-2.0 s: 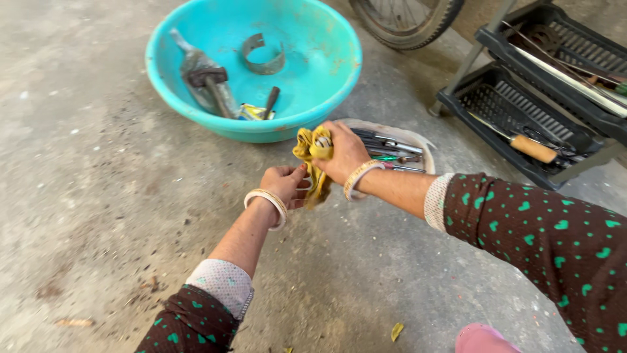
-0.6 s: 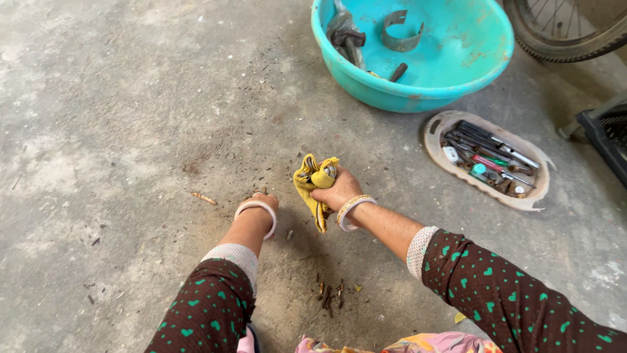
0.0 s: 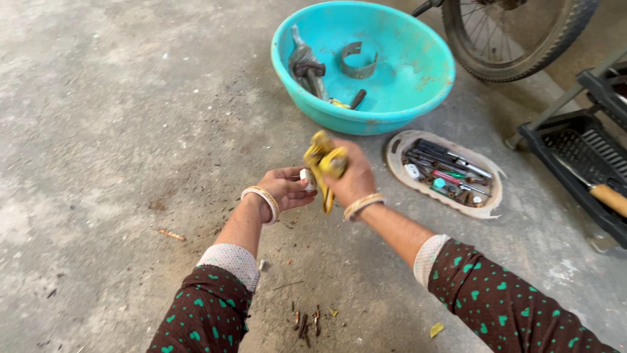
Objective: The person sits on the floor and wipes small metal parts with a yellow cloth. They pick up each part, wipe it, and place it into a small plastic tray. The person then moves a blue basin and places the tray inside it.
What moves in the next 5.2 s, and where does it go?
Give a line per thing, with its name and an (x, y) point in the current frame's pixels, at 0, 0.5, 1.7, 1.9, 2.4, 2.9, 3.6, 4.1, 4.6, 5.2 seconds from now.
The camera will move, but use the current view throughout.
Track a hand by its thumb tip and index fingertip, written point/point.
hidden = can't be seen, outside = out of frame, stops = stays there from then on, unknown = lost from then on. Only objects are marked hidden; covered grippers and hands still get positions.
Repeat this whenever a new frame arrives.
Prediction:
yellow cloth: (324, 164) (364, 177) (353, 158) (332, 158) (351, 155) (330, 159) (336, 168) (343, 164) (384, 211) (434, 212)
white plug piece: (308, 179) (313, 161) (316, 160) (318, 160) (322, 158) (313, 152) (307, 154) (328, 170) (370, 164) (422, 179)
left hand: (304, 181)/(308, 169) (305, 162)/(311, 154) (312, 155)/(316, 149) (323, 160)/(323, 152) (316, 145)/(323, 147) (308, 138)/(324, 141) (307, 133)/(322, 152) (315, 144)/(331, 158) (366, 162)/(365, 157) (415, 182)/(407, 175)
right hand: (322, 174)/(328, 146) (361, 186)/(368, 163) (351, 167)/(359, 140) (337, 166)/(333, 134) (350, 168)/(359, 136) (344, 181)/(328, 161) (331, 190)/(329, 169) (347, 183)/(350, 137) (388, 226)/(389, 198) (437, 221)/(443, 207)

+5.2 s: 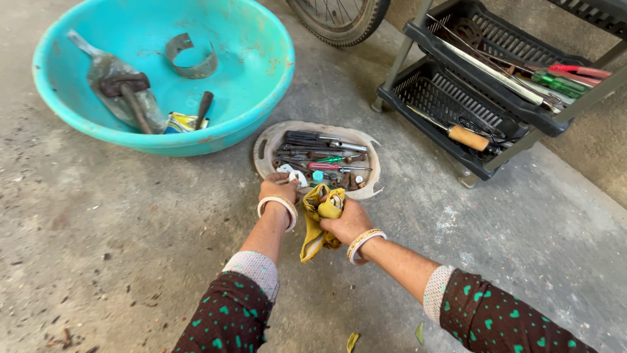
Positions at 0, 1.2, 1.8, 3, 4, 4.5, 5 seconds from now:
yellow cloth: (318, 213) (224, 245) (139, 298) (195, 246) (165, 236) (181, 230) (221, 217)
small white and metal part: hidden hidden hidden (150, 250) hidden hidden (187, 206)
left hand: (295, 181)/(286, 176) (212, 198)/(214, 205) (141, 347)/(131, 346) (141, 247)/(150, 241) (169, 222)/(173, 211) (172, 215)/(179, 203) (182, 211)/(186, 203)
right hand: (323, 223)/(326, 203) (224, 257)/(220, 212) (147, 310)/(138, 264) (199, 256)/(188, 227) (185, 264)/(150, 230) (196, 242)/(175, 208) (226, 231)/(214, 201)

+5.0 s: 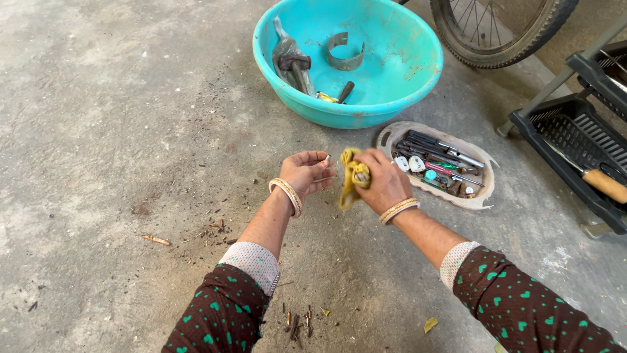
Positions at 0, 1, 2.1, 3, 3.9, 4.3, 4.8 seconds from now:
yellow cloth: (353, 175) (350, 189) (417, 206) (452, 207) (334, 172) (281, 173) (295, 185)
small white and metal part: (327, 159) (323, 157) (387, 178) hidden hidden hidden hidden
left hand: (324, 162)/(326, 157) (324, 160)/(321, 142) (385, 183)/(381, 170) (431, 184)/(432, 173) (309, 164)/(306, 158) (250, 188)/(248, 180) (256, 184)/(253, 183)
right hand: (352, 187)/(353, 160) (351, 200)/(346, 169) (417, 211)/(427, 199) (447, 208)/(449, 208) (331, 174)/(338, 154) (280, 177)/(282, 149) (296, 189)/(296, 160)

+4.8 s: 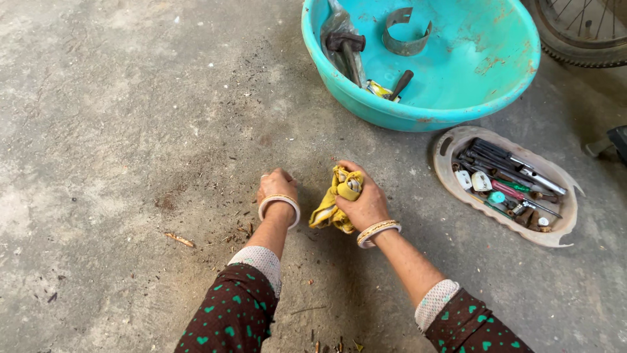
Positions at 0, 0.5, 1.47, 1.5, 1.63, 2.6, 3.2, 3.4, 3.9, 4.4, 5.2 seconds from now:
yellow cloth: (338, 196) (361, 190) (381, 192) (382, 192) (389, 201) (411, 205) (435, 221) (433, 233) (396, 250) stops
thin metal pin: hidden hidden hidden hidden (360, 166) (376, 167) (400, 173) (409, 177) (474, 205) (500, 218) hidden
left hand: (292, 184)/(288, 181) (347, 175)/(350, 176) (368, 170)/(369, 161) (367, 170)/(368, 160) (370, 173)/(363, 159) (384, 167)/(385, 161) (411, 172)/(408, 168) (423, 175)/(420, 172) (470, 198)/(466, 201) (496, 215)/(495, 221) (491, 199)/(483, 193)
right hand: (338, 199)/(342, 165) (362, 203)/(360, 175) (384, 200)/(387, 164) (381, 201)/(383, 166) (389, 203)/(394, 172) (413, 205)/(415, 179) (436, 221)/(444, 199) (436, 236)/(445, 217) (480, 219)/(483, 199) (508, 224)/(506, 222) (521, 221)/(519, 211)

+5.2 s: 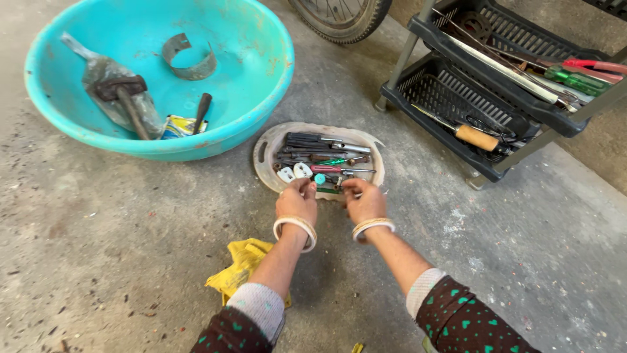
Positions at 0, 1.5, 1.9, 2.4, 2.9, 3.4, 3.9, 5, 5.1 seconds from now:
yellow cloth: (243, 270) outside outside outside outside outside outside outside outside
left hand: (314, 186)/(309, 182) outside outside outside outside outside outside outside outside
right hand: (348, 192)/(344, 184) outside outside outside outside outside outside outside outside

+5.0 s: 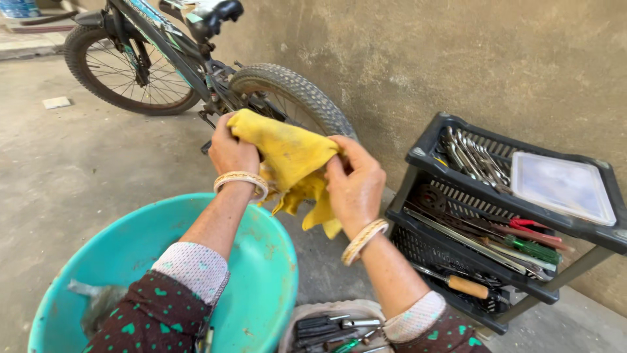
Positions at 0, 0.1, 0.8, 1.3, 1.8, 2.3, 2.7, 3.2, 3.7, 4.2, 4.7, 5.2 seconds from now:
yellow cloth: (291, 162) (283, 166) (215, 157) (249, 82) (235, 112) stops
blue plastic basin: (167, 299) (167, 299) (167, 299) (167, 299) (167, 299) (167, 299) (167, 299) (167, 299) (173, 307) (183, 311) (200, 308) (305, 328)
left hand: (245, 123)/(240, 114) (238, 127)/(237, 114) (184, 111)/(193, 112) (250, 58)/(230, 42) (250, 150)/(244, 134) (287, 195)/(291, 189) (349, 234)/(349, 224) (335, 246)/(334, 235) (192, 262)/(187, 242) (125, 279)/(108, 256) (122, 269)/(93, 266) (234, 247)/(221, 241)
right hand: (330, 154)/(330, 142) (326, 151)/(323, 137) (287, 123)/(285, 122) (286, 79)/(299, 43) (251, 162)/(256, 136) (292, 217)/(299, 189) (349, 255)/(349, 228) (371, 314)/(377, 291) (292, 306)/(306, 298) (296, 308)/(306, 286) (315, 305)/(329, 281) outside/(475, 344)

